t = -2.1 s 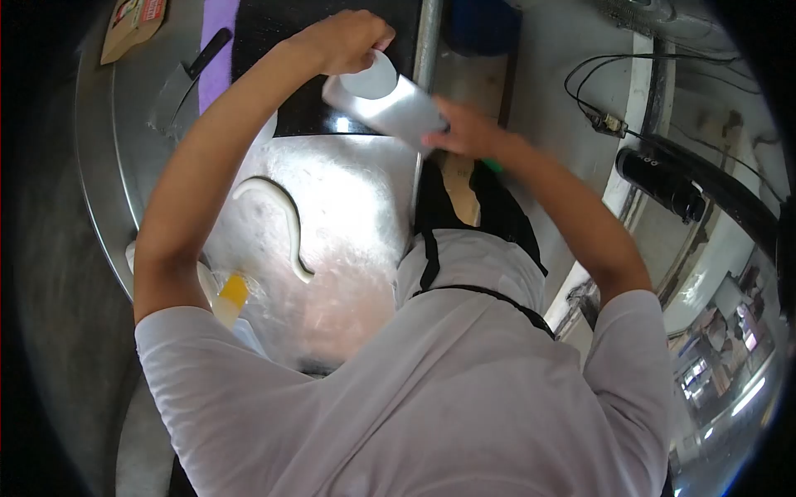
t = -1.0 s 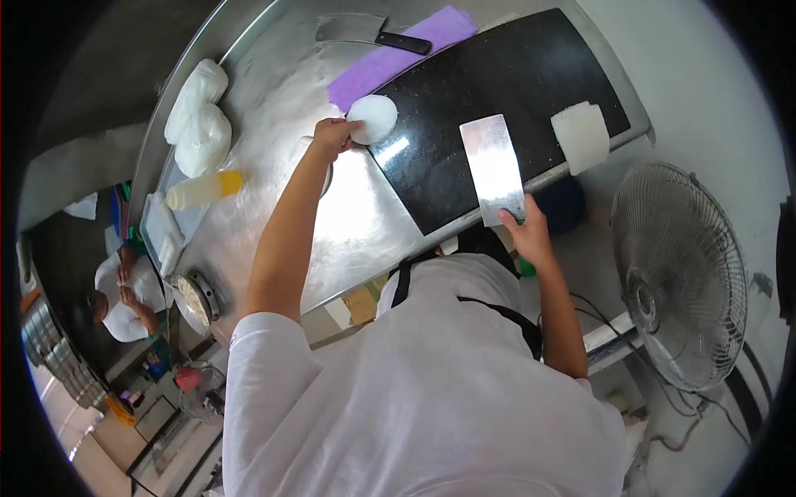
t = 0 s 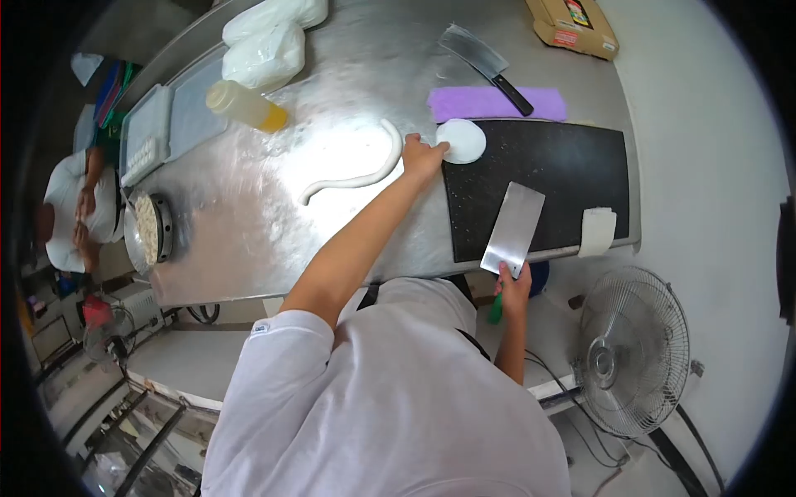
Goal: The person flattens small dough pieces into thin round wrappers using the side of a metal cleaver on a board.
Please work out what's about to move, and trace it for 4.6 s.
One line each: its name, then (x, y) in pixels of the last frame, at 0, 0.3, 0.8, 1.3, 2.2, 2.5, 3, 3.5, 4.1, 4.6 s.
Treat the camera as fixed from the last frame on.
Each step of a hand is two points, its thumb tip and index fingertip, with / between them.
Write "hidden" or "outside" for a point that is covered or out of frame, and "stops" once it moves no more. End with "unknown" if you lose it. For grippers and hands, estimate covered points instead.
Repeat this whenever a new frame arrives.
metal cleaver with green handle: (514, 230) (522, 229) (533, 213) (493, 189) (394, 206) (332, 202) (334, 215) (514, 361) (521, 353) (513, 382)
round white dough wrapper: (460, 142) (458, 140) (468, 150) (234, 145) hidden hidden hidden hidden hidden hidden
white dough piece: hidden hidden hidden hidden hidden (296, 206) (285, 199) (507, 248) (499, 224) (494, 226)
long white dough rope: (367, 180) (367, 180) (367, 180) (367, 180) (358, 183) (365, 181) (415, 164) stops
left hand: (445, 143)/(418, 136) (448, 143)/(438, 143) (462, 145)/(452, 138) (221, 149)/(214, 146) (305, 218)/(299, 204) (301, 210)/(297, 202) (291, 197)/(296, 188) (504, 229)/(512, 226) (503, 212)/(499, 203) (495, 213)/(500, 211)
right hand: (501, 261)/(507, 261) (510, 259)/(513, 259) (524, 247)/(529, 242) (488, 221)/(497, 220) (417, 239)/(424, 224) (365, 226)/(369, 211) (352, 246)/(363, 233) (477, 370)/(485, 374) (487, 366)/(494, 369) (480, 388)/(484, 391)

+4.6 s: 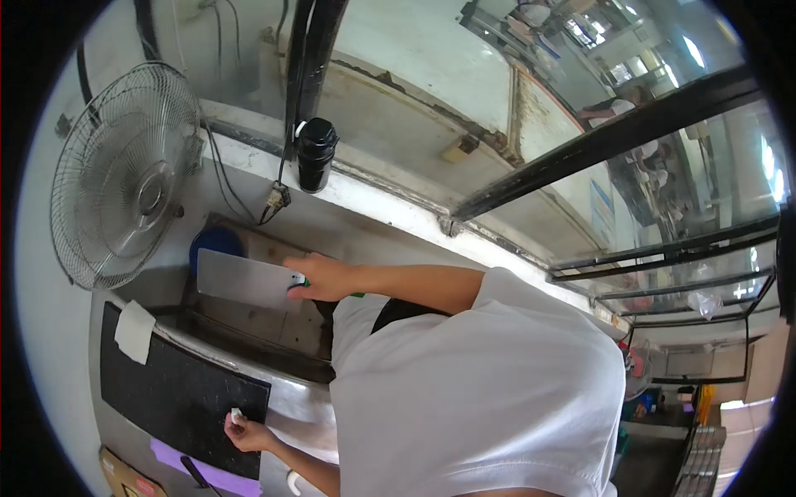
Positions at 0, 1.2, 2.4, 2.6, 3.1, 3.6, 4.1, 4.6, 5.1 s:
metal cleaver with green handle: (251, 281) (217, 329) (139, 331) (153, 336) (230, 353) (220, 395) (210, 395) (218, 391) (220, 384)
white dough piece: (236, 416) (230, 402) hidden hidden (225, 398) stops
left hand: (232, 415)/(228, 413) (235, 397)/(221, 406) (210, 368)/(187, 375) (198, 376)/(178, 386) (175, 415)/(175, 434) (220, 366)/(182, 372) (215, 367)/(174, 361) (230, 370)/(186, 355) (230, 360)/(187, 349)
right hand: (290, 298)/(289, 277) (248, 329)/(247, 319) (153, 334)/(163, 325) (167, 338)/(183, 328) (247, 351)/(246, 333) (242, 373)/(222, 356) (241, 383)/(221, 360) (254, 382)/(233, 357) (254, 374)/(236, 347)

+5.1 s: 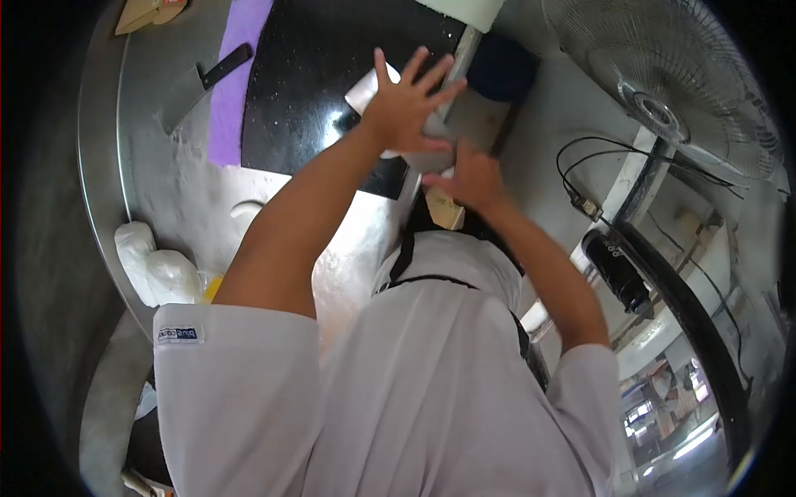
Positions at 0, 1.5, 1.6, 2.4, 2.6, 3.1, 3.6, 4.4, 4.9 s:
metal cleaver with green handle: (403, 122) (401, 95) (399, 85) (404, 93) (403, 87) (402, 105) (407, 97) (399, 72) (408, 73)
left hand: (444, 148)/(464, 84) (442, 92)/(423, 24) (436, 78)/(411, 14) (440, 87)/(427, 23) (441, 81)/(422, 16) (440, 108)/(433, 42) (445, 97)/(432, 29) (417, 85)/(445, 26) (424, 61)/(450, 5)
right hand: (425, 181)/(457, 152) (445, 133)/(455, 83) (452, 115)/(454, 70) (458, 126)/(462, 85) (449, 123)/(451, 73) (447, 145)/(452, 100) (455, 134)/(458, 90) (422, 118)/(443, 76) (438, 87)/(441, 54)

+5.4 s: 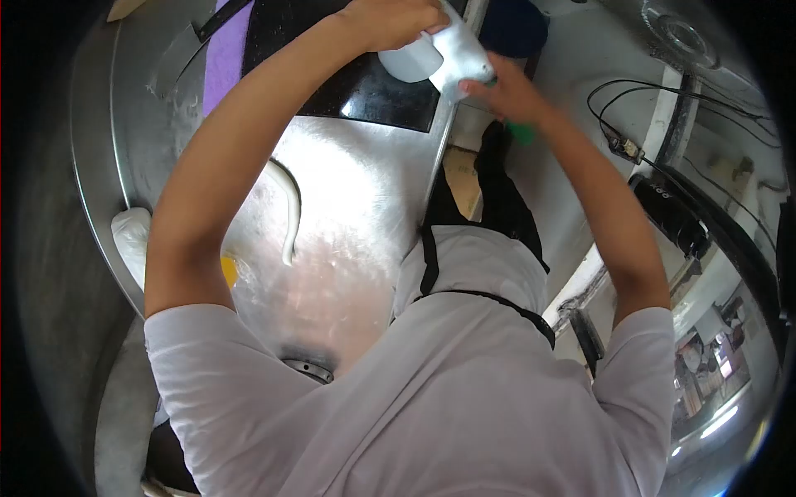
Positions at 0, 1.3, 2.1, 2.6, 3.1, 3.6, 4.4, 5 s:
metal cleaver with green handle: (455, 52) (375, 136) (322, 217) (300, 257) (324, 229) (576, 99) outside outside
white dough piece: (409, 56) (237, 388) hidden hidden hidden hidden hidden hidden
white dough piece: hidden hidden hidden (292, 265) (276, 261) (420, 59) hidden hidden
long white dough rope: (291, 195) (291, 195) (294, 203) (289, 185) (271, 175) stops
left hand: (415, 32)/(433, 22) (236, 394)/(238, 392) (307, 269)/(285, 261) (297, 269)/(288, 265) (276, 262)/(269, 262) (420, 60)/(412, 36) (473, 26)/outside (462, 28)/outside
right hand: (457, 89)/(466, 67) (417, 164)/(421, 148) (379, 218)/(374, 202) (345, 254)/(340, 243) (374, 244)/(373, 224) (567, 152)/(571, 148) outside outside

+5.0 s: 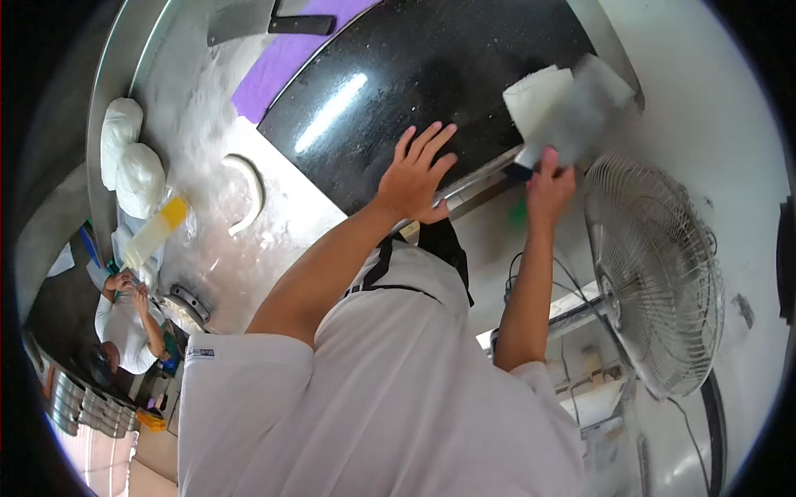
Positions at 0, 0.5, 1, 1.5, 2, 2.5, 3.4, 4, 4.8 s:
metal cleaver with green handle: (575, 121) (496, 252) (398, 202) (413, 155) (421, 159) (410, 166) (424, 163) (426, 180) (437, 179)
left hand: (443, 200)/(452, 159) (427, 123)/(395, 88) (430, 205)/(425, 153) (452, 168)/(470, 114) (459, 189)/(491, 130) (442, 197)/(484, 159) (469, 178)/(487, 115) (462, 203)/(494, 155) (474, 191)/(505, 134)
right hand: (539, 146)/(539, 157) (471, 273)/(468, 283) (404, 233)/(426, 214) (420, 210)/(456, 184) (417, 210)/(456, 181) (406, 216)/(442, 194) (438, 211)/(469, 180) (442, 227)/(473, 197) (451, 222)/(476, 192)

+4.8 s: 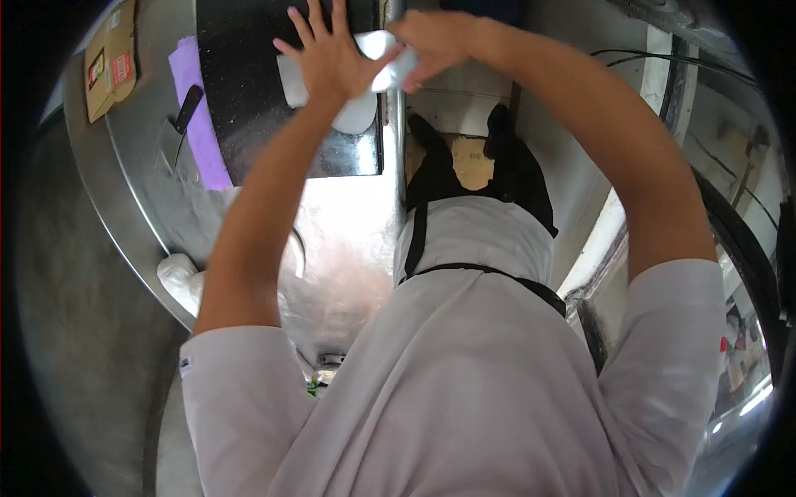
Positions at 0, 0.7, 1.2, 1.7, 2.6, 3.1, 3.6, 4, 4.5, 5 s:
metal cleaver with green handle: (350, 70) (333, 30) (346, 48) (369, 85) (407, 153) (352, 80) (218, 208) (271, 284) (246, 229) (291, 241)
white dough piece: (353, 109) (353, 109) (353, 109) (353, 109) (253, 140) (251, 166) stops
left hand: (399, 43)/outside (360, 39)/outside (373, 45)/outside unknown
right hand: (411, 86)/(402, 43) (379, 64)/(376, 18) (398, 79)/(394, 34) unknown

